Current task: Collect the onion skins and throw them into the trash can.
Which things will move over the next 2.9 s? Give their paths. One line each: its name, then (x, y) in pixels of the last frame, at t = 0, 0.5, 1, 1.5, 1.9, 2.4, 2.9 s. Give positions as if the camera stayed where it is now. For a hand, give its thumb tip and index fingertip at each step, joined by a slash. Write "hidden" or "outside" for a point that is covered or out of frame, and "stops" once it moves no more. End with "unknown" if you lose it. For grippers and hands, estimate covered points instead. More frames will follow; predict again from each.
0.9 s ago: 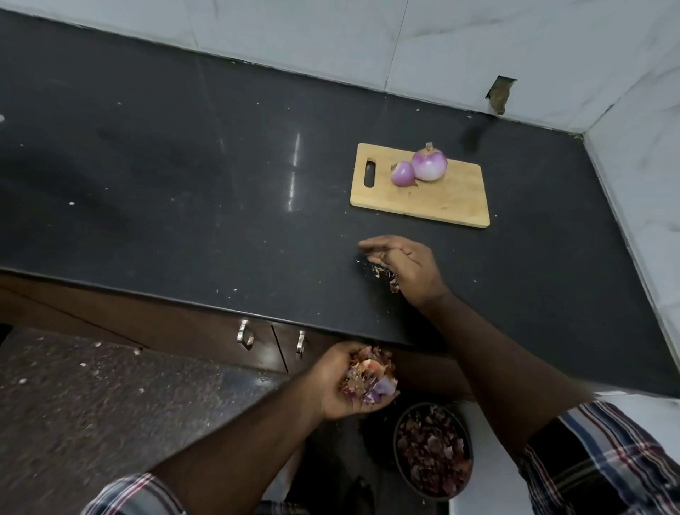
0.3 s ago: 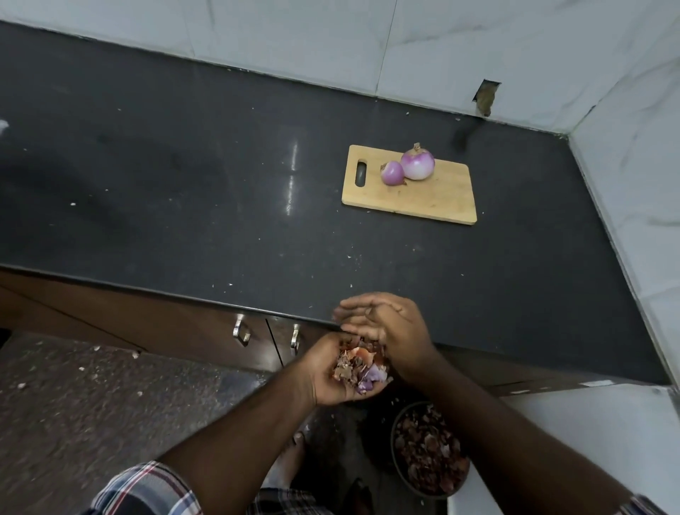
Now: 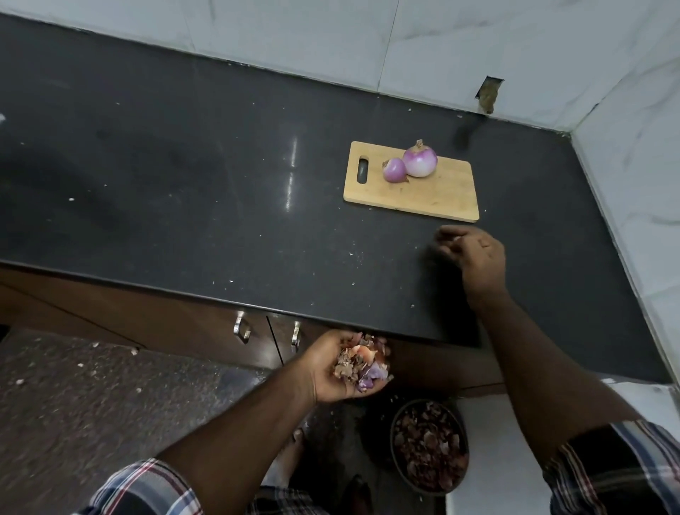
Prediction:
bunch of onion skins: (360, 361) (351, 360) (334, 357) (321, 355) (319, 368) (416, 397) (509, 470)
left hand: (364, 341)/(384, 350) (353, 340)/(373, 346) (338, 334)/(356, 342) (324, 329)/(344, 338) (333, 343)/(350, 349) (412, 372)/(434, 374) (507, 442)/(529, 445)
right hand: (456, 244)/(438, 232) (396, 255)/(380, 246) (321, 289)/(295, 276) (302, 281)/(282, 267) (338, 344)/(319, 325) (460, 378)/(445, 352) (542, 464)/(537, 440)

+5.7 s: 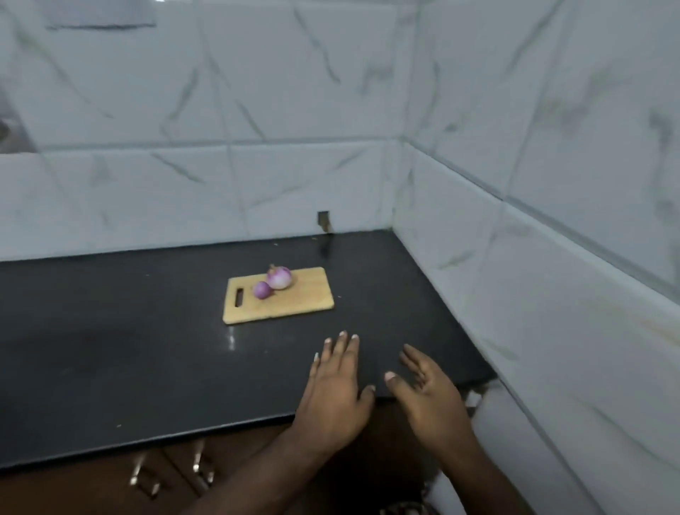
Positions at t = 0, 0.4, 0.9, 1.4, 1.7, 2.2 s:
large purple-white onion: (279, 278) (279, 278) (292, 265) (290, 298) (296, 289) (292, 297)
left hand: (370, 380)/(350, 331) (258, 306)/(248, 282) (258, 288)/(254, 277) (267, 301)/(260, 296) (264, 304)/(259, 293) (277, 309)/(263, 295)
right hand: (383, 377)/(400, 346) (283, 292)/(301, 269) (281, 275)/(295, 255) (282, 310)/(295, 287) (284, 300)/(298, 278) (293, 314)/(301, 277)

